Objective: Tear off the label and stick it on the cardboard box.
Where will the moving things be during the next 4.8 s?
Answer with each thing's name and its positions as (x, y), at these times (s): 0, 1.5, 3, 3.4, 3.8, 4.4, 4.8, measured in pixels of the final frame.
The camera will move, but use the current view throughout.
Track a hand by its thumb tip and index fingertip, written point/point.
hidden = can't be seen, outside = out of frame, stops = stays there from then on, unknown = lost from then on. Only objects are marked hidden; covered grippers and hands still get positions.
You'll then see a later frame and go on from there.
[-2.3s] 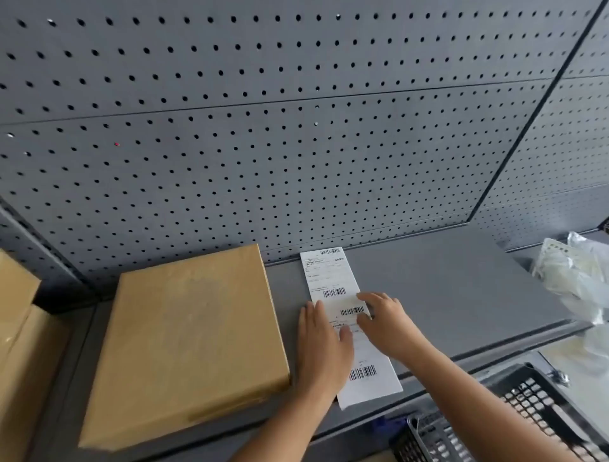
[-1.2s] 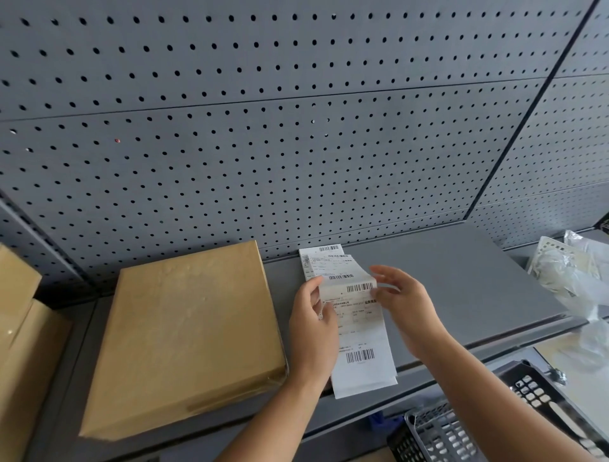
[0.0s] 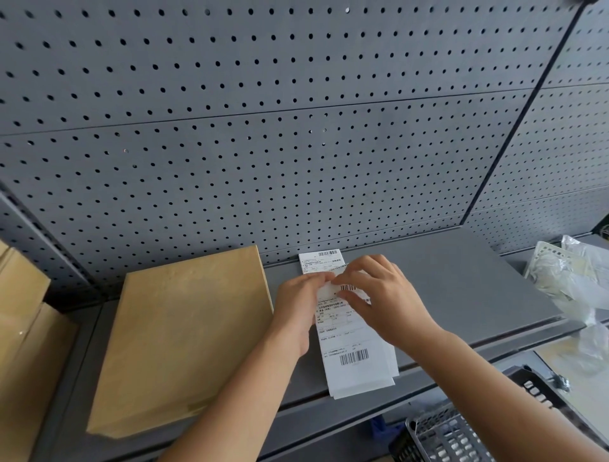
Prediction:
white barcode shipping label: (350, 329) (358, 323) (349, 319) (324, 316) (340, 288) (372, 277) (323, 288)
white label backing strip: (341, 305) (342, 304) (337, 304) (325, 296) (326, 299) (372, 337) (334, 308)
left hand: (324, 279)/(337, 276) (322, 274)/(323, 276) (323, 279)/(327, 286) (312, 278)/(320, 286) (310, 285)/(323, 286) (332, 299)/(342, 301) (281, 264)/(303, 275)
right hand: (342, 294)/(336, 280) (348, 286)/(355, 273) (328, 288)/(330, 281) (346, 292)/(345, 290) (389, 283)/(383, 283) (446, 233)/(438, 228) (367, 236)/(356, 234)

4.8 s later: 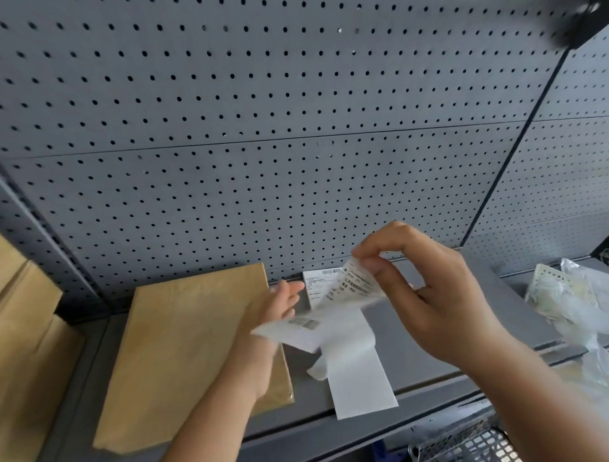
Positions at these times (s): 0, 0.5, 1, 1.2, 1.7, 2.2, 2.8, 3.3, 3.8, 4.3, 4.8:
white barcode shipping label: (328, 307) (221, 334) (186, 319) (190, 323) (195, 331) (198, 333) (195, 337) (200, 333) (191, 333) (179, 336) (185, 338)
left hand: (286, 282)/(306, 293) (214, 298)/(219, 304) (153, 309)/(169, 307) (162, 311)/(176, 312) (168, 316)/(170, 315) (173, 321)/(158, 312) (182, 317)/(183, 286) (175, 320)/(173, 289) (179, 342)/(179, 305) (169, 376)/(178, 328) (121, 395)/(108, 353)
right hand: (369, 258)/(359, 257) (218, 264)/(202, 236) (217, 293)/(215, 309) (213, 301)/(214, 315) (219, 309)/(224, 319) (222, 313)/(227, 319) (195, 321)/(196, 301) (213, 313)/(222, 284) (189, 346)/(197, 309) (179, 390)/(183, 345) (240, 375)/(254, 326)

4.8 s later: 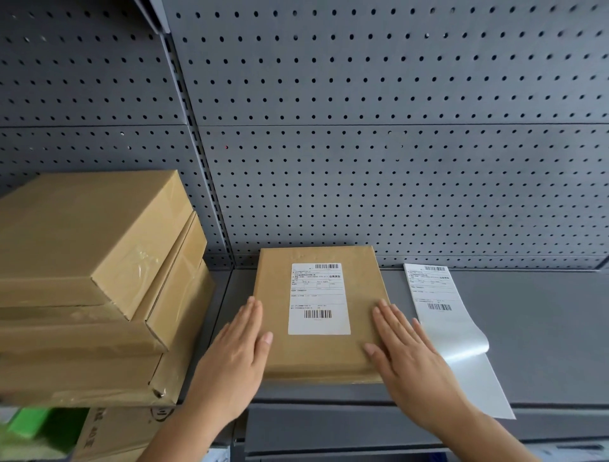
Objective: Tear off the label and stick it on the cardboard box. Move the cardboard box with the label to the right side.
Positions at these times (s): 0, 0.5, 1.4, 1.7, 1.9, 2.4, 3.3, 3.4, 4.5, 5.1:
white barcode shipping label: (319, 298) (329, 291) (605, 279) (600, 304) stops
large flat taped cardboard box: (321, 311) (331, 308) (596, 300) (595, 323) stops
square brown cardboard box: (92, 234) (92, 234) (92, 234) (92, 234) (92, 234) (92, 234) (92, 234) (92, 234) (194, 232) (343, 282)
left hand: (270, 331)/(257, 295) (272, 325)/(273, 311) (569, 315)/(552, 315) (576, 331)/(549, 330) (573, 334)/(540, 324) (495, 246)/(472, 227) (7, 174)/(6, 166) outside (64, 238)/(63, 222) (279, 283)/(273, 276)
right hand: (369, 343)/(379, 302) (395, 333)/(386, 320) outside outside outside outside (240, 174)/(239, 154) (215, 178)/(216, 158) (278, 200)/(264, 189) (415, 274)/(399, 260)

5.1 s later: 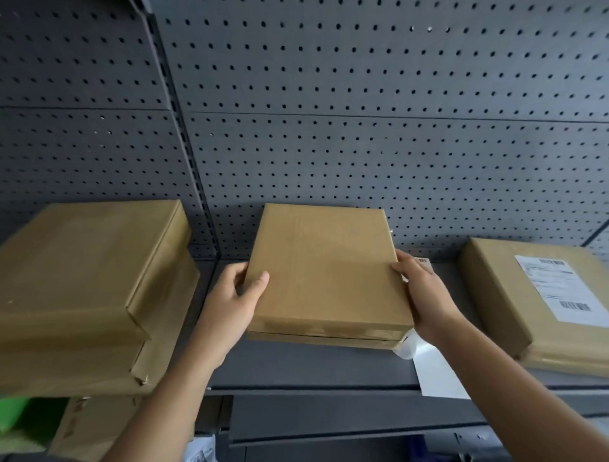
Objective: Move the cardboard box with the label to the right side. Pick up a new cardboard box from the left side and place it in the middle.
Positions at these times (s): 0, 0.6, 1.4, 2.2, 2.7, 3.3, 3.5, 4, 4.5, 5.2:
white barcode shipping label: (423, 265) (423, 265) (423, 265) (442, 268) (444, 262) (431, 262) (431, 260) (432, 259) (430, 258) (437, 253)
white label backing strip: (411, 341) (411, 341) (411, 341) (476, 308) (474, 311) (461, 315) (460, 315) (460, 303) (469, 303) (470, 313)
square brown cardboard box: (327, 271) (319, 292) stops
left hand: (265, 271)/(259, 265) (269, 297)/(251, 289) (383, 288)/(380, 267) (447, 293)/(433, 282) (456, 286)/(439, 275) (443, 285)/(438, 274) (448, 285)/(435, 276) (431, 289)/(423, 278) (464, 280)/(445, 268) (458, 280)/(445, 257)
right hand: (397, 265)/(382, 251) (378, 293)/(362, 278) (447, 323)/(451, 307) (510, 315)/(502, 293) (476, 290)/(470, 283) (454, 283)/(449, 285) (454, 281)/(448, 285) (470, 264)/(468, 268) (482, 247)/(478, 255) (478, 274)/(490, 285)

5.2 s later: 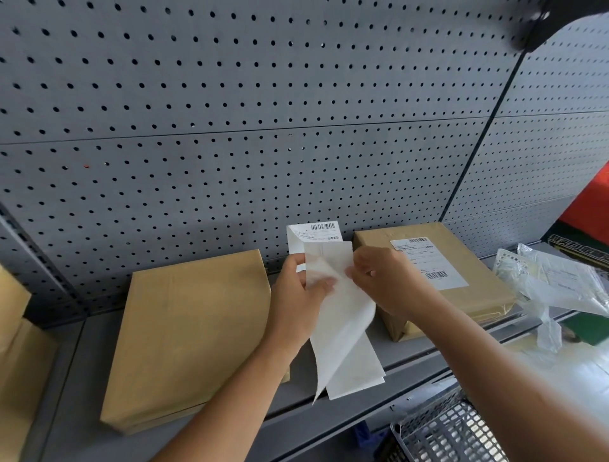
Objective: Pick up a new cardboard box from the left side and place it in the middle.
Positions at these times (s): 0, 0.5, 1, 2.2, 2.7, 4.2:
white barcode shipping label: (324, 252) (333, 249) (340, 245) (335, 205) (268, 250) (201, 312)
white label backing strip: (339, 314) (340, 314) (337, 309) (343, 304) (306, 307) (306, 307)
left hand: (335, 280)/(319, 260) (332, 286)/(317, 267) (327, 293)/(313, 273) (321, 256)/(313, 262) (251, 252)/(260, 248) (172, 301)/(159, 291)
right hand: (350, 269)/(361, 278) (367, 248)/(367, 253) (380, 236)/(376, 240) (376, 185)/(361, 182) (293, 288)/(278, 277) (219, 293)/(227, 283)

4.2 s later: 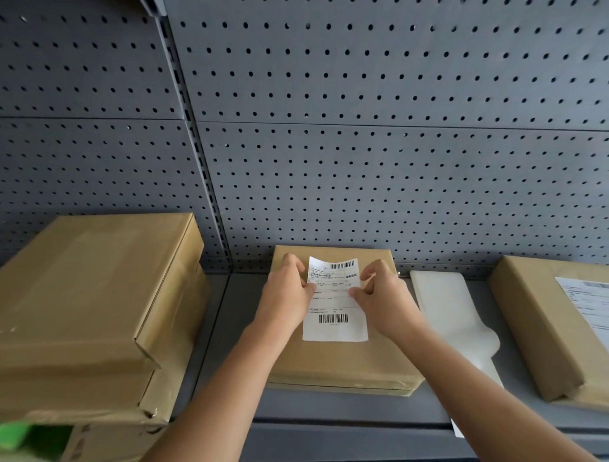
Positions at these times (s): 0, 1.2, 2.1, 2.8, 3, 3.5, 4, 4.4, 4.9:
white barcode shipping label: (334, 299) (332, 301) (331, 300) (330, 304) (331, 305) (331, 305) (369, 285) (555, 260) outside
square brown cardboard box: (337, 319) (337, 319) (337, 319) (337, 319) (337, 319) (333, 321) (367, 302) (552, 284) outside
left hand: (312, 282)/(302, 270) (320, 285)/(318, 257) (317, 303)/(315, 272) (321, 351)/(314, 305) (289, 340)/(278, 299) (271, 333)/(264, 319) (296, 313)/(292, 311) (482, 293)/(460, 293) outside/(593, 308)
right hand: (356, 286)/(364, 279) (340, 286)/(342, 263) (348, 306)/(351, 279) (334, 362)/(348, 322) (375, 359)/(383, 311) (399, 344)/(402, 324) (451, 319)/(433, 314) outside outside

